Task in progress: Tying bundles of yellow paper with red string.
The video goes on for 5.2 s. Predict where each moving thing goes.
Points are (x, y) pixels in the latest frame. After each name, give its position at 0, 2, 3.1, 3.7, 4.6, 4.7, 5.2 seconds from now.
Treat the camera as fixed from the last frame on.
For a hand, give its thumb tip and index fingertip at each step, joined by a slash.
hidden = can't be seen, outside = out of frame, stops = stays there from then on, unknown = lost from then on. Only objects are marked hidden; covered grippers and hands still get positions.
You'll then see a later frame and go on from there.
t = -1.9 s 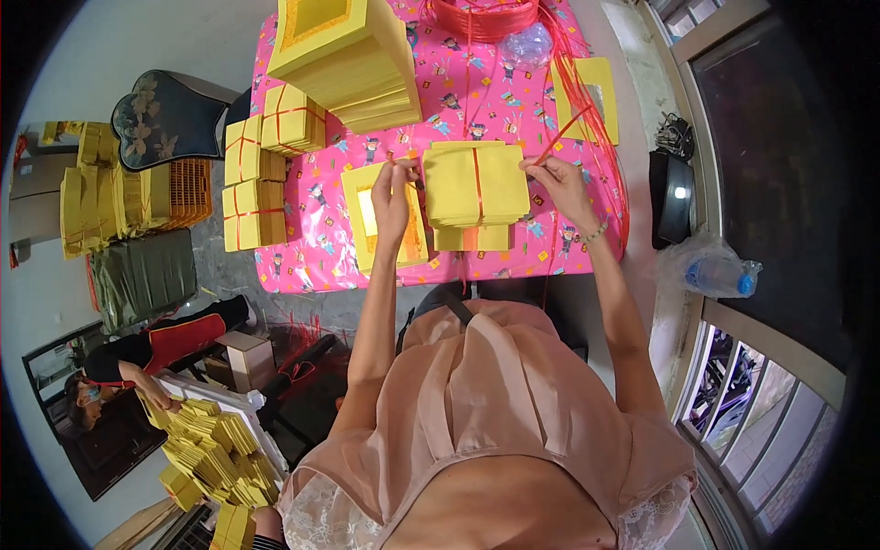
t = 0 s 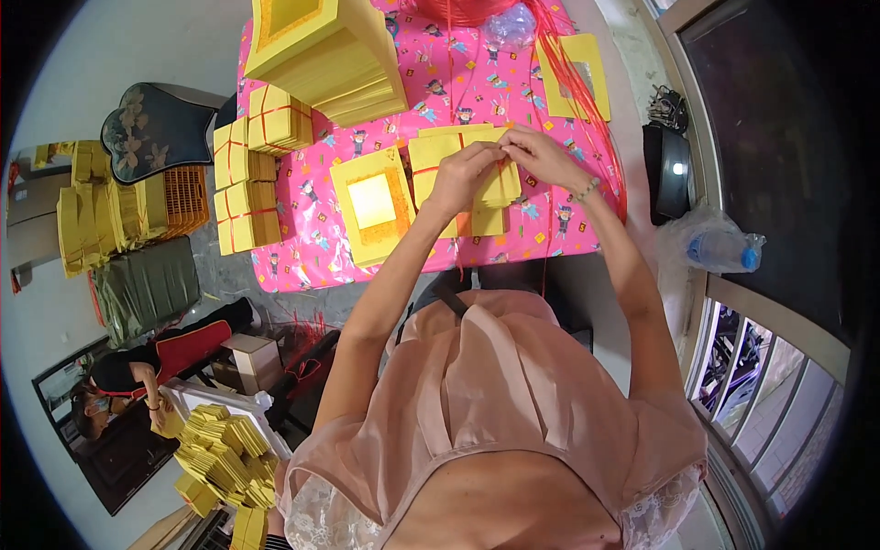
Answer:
piece of red string: (498, 147) (498, 158) (504, 160) (496, 149) (491, 164) (472, 166) (458, 161)
left hand: (497, 164)/(504, 152) (489, 151)/(491, 153) (495, 162)/(495, 158) (493, 161)/(497, 153) (467, 173)/(460, 156) (445, 164)/(423, 143) (446, 198)/(401, 170)
right hand: (508, 148)/(503, 149) (531, 157)/(532, 158) (509, 163)/(513, 156) (506, 153)/(497, 145) (515, 154)/(520, 151) (515, 152)/(518, 152) (494, 185)/(508, 155)

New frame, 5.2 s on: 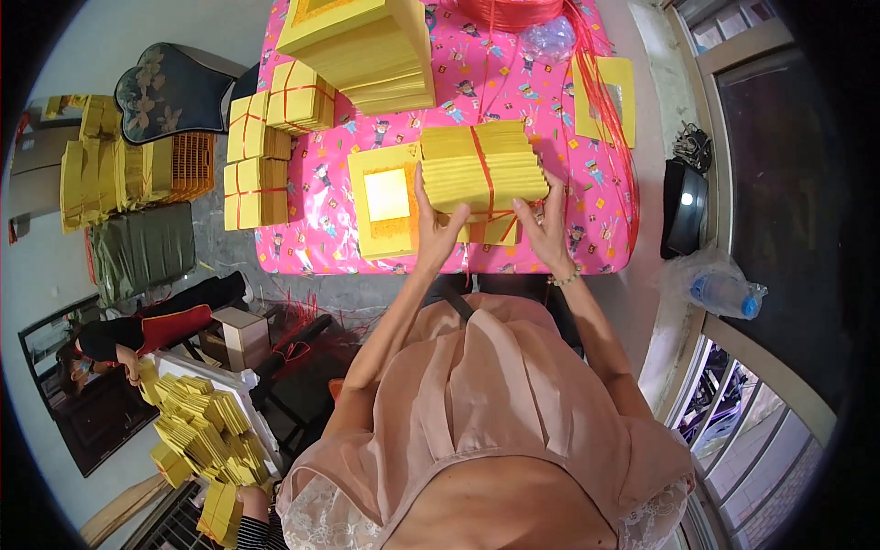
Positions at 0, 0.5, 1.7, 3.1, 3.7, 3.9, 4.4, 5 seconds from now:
bundle of folded yellow paper: (481, 168) (485, 191) stops
piece of red string: (484, 168) (486, 188) stops
left hand: (467, 203)/(424, 167) (471, 209)/(429, 190) (463, 211)/(436, 200) (471, 195)/(438, 182) (473, 196)/(437, 183) (469, 195)/(436, 182) (466, 193)/(437, 179) (468, 209)/(444, 194)
right hand: (517, 198)/(535, 170) (525, 200)/(534, 182) (532, 207)/(530, 204) (526, 195)/(527, 187) (530, 192)/(529, 183) (527, 192)/(528, 182) (517, 199)/(527, 185) (521, 210)/(522, 198)

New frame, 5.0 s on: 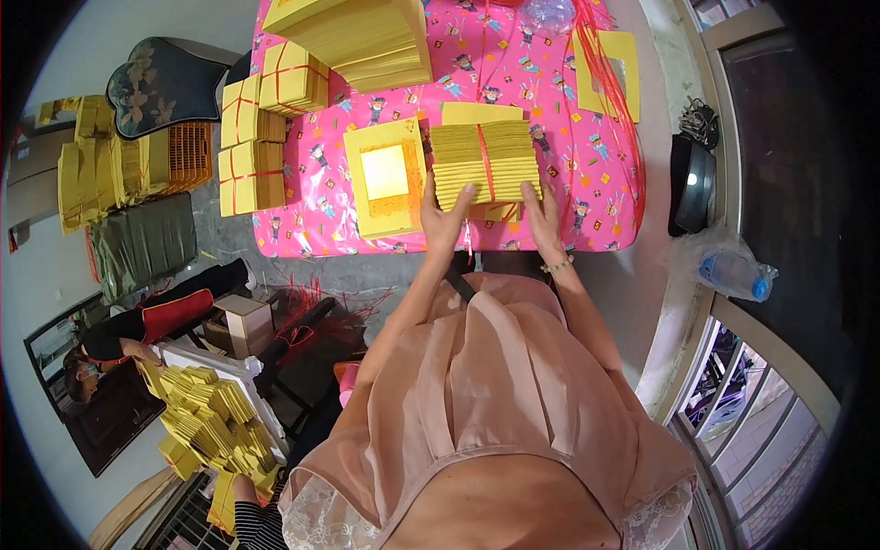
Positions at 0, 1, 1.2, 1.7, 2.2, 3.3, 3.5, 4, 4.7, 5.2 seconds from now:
bundle of folded yellow paper: (485, 164) (484, 161) (488, 161) (481, 175) (480, 192) (479, 192) (477, 192) (459, 181) (470, 174) (457, 192)
piece of red string: (487, 162) (485, 160) (490, 158) (482, 182) (482, 192) (482, 191) (479, 192) (457, 180) (484, 184) (454, 192)
left hand: (467, 185)/(441, 170) (424, 155)/(432, 157) (422, 148)/(436, 145) (451, 207)/(422, 170) (456, 221)/(414, 195) (456, 190)/(437, 177) (452, 191)/(435, 178) (423, 179)/(419, 175) (391, 177)/(434, 176) (422, 200)/(417, 205)
right hand: (522, 185)/(523, 172) (534, 146)/(526, 144) (535, 148)/(529, 142) (516, 210)/(537, 177) (514, 204)/(535, 179) (519, 198)/(528, 193) (518, 199)/(524, 194) (522, 166)/(515, 150) (516, 172)/(520, 137) (514, 177)/(500, 179)

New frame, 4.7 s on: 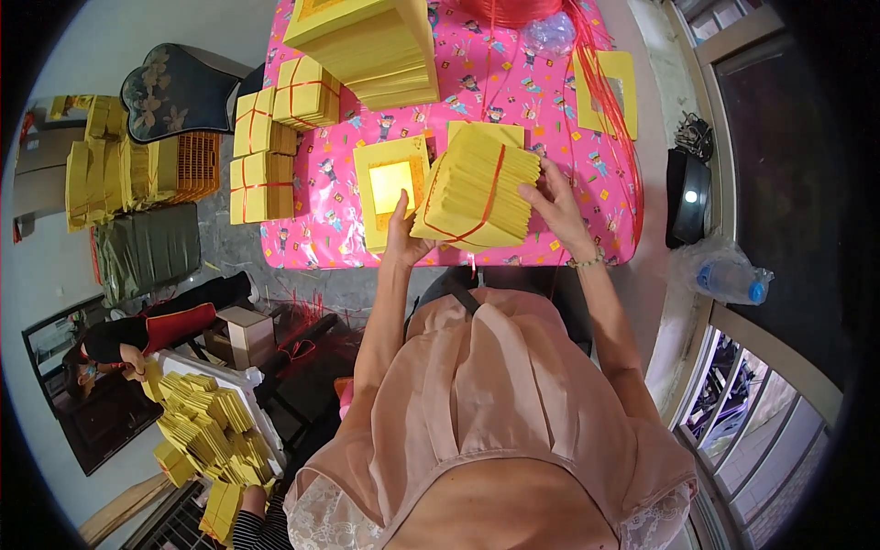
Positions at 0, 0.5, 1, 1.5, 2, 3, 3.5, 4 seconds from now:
bundle of folded yellow paper: (476, 190) (461, 209) (464, 201) (458, 204) (457, 207) (453, 210) (313, 212) (297, 166)
piece of red string: (490, 199) (457, 209) (463, 200) (457, 204) (455, 207) (448, 208) (303, 214) (288, 163)
yellow sheet with silver foil: (498, 133) (498, 133) (498, 133) (498, 133) (498, 133) (498, 133) (498, 133) (484, 179)
left hand: (400, 192)/(441, 192) (429, 214)/(424, 220) (443, 205)/(420, 198) (439, 205)/(421, 196) (438, 207)/(421, 198) (439, 216)/(439, 200) (310, 238)/(319, 221) (298, 185)/(310, 185)
right hand: (520, 187)/(524, 155) (518, 194)/(504, 196) (502, 186)/(504, 164) (488, 200)/(502, 166) (488, 201)/(501, 165) (487, 206)/(496, 170) (364, 204)/(366, 170) (495, 223)/(494, 211)

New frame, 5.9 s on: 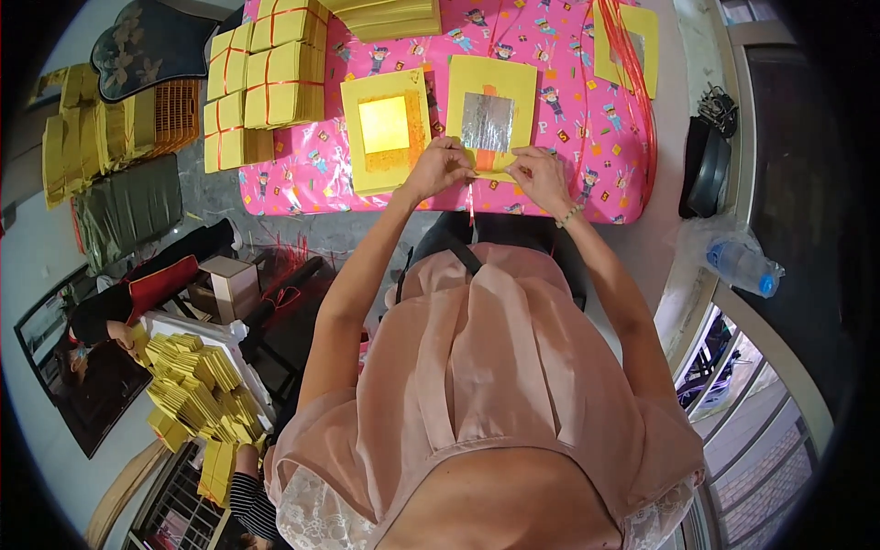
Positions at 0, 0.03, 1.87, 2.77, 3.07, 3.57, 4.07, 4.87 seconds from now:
yellow sheet with silver foil: (488, 120) (489, 120) (494, 83) stops
left hand: (470, 176)/(467, 168) (470, 177)/(467, 168) (499, 139)/(509, 99) (501, 141)/(504, 100) (500, 140)/(498, 103) (498, 142)/(496, 106) (497, 143)/(495, 106) (483, 145)/(475, 104)
right hand: (510, 169)/(516, 168) (510, 169)/(516, 168) (520, 65)/(526, 66) (496, 74)/(494, 63) (500, 71)/(500, 59) (508, 116)/(515, 115) (502, 119)/(511, 117) (497, 124)/(504, 111)

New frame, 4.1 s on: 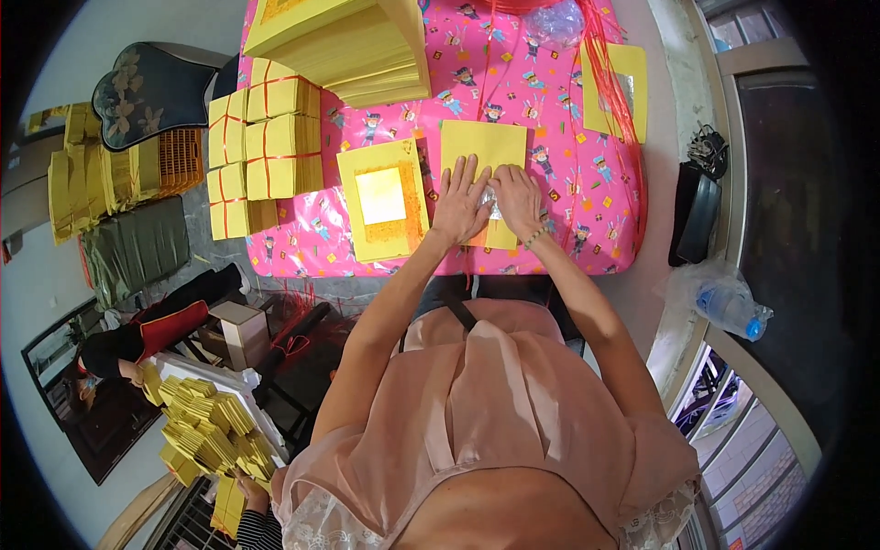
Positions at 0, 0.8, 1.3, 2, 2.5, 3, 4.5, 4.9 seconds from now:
yellow sheet with silver foil: (484, 153) (482, 153) (483, 150) (571, 185) (574, 197) stops
yellow sheet with silver foil: (492, 224) (492, 224) (492, 224) (491, 205) (485, 203) (483, 204) (482, 194) (482, 156)
left hand: (490, 205)/(487, 168) (476, 209)/(468, 167) (450, 158)/(432, 146) (473, 223)/(469, 200) (464, 244)/(468, 225) (463, 244)/(463, 230) (468, 227)/(470, 198) (494, 206)/(502, 172)
right hand: (494, 181)/(503, 178) (489, 187)/(496, 173) (494, 182)/(497, 175) (587, 197)/(601, 185) (529, 226)/(529, 212) (502, 243)/(505, 236) (509, 190)/(516, 190) (511, 129)/(517, 129)

